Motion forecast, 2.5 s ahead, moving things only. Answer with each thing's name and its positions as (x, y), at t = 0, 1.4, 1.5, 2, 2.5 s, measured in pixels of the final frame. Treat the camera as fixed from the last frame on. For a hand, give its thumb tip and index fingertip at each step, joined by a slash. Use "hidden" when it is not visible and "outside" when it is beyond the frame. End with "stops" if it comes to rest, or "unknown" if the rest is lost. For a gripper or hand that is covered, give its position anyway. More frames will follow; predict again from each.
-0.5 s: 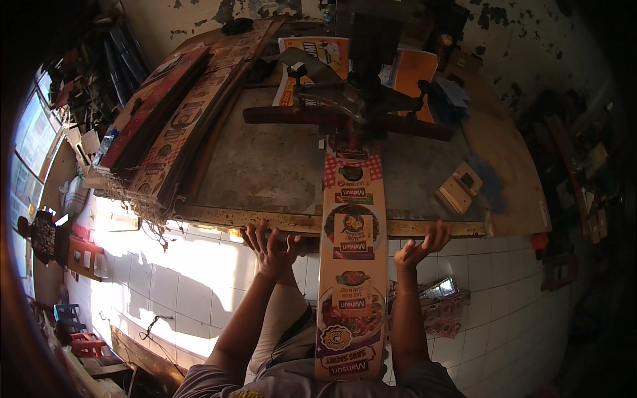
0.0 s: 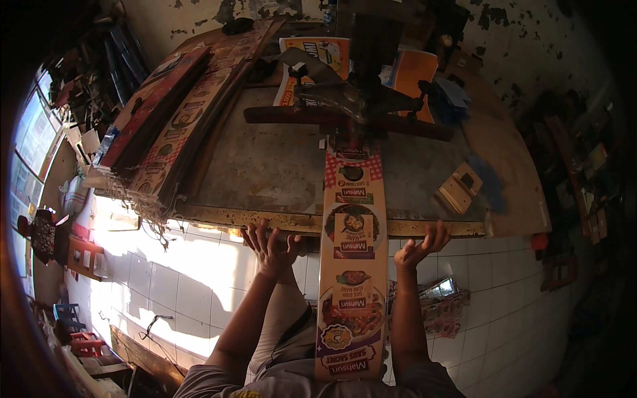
long printed Mahsuri cardboard strip stack: (352, 263) (356, 255) (356, 255) (356, 223) (354, 223)
left hand: (290, 235)/(275, 228) (339, 320)/(346, 310) (340, 318)/(346, 309) (333, 276)/(343, 273) (317, 260)/(311, 247)
right hand: (413, 243)/(428, 225) (416, 239)/(429, 219) (416, 240)/(429, 220) (416, 240)/(430, 222) (414, 227)/(419, 211)

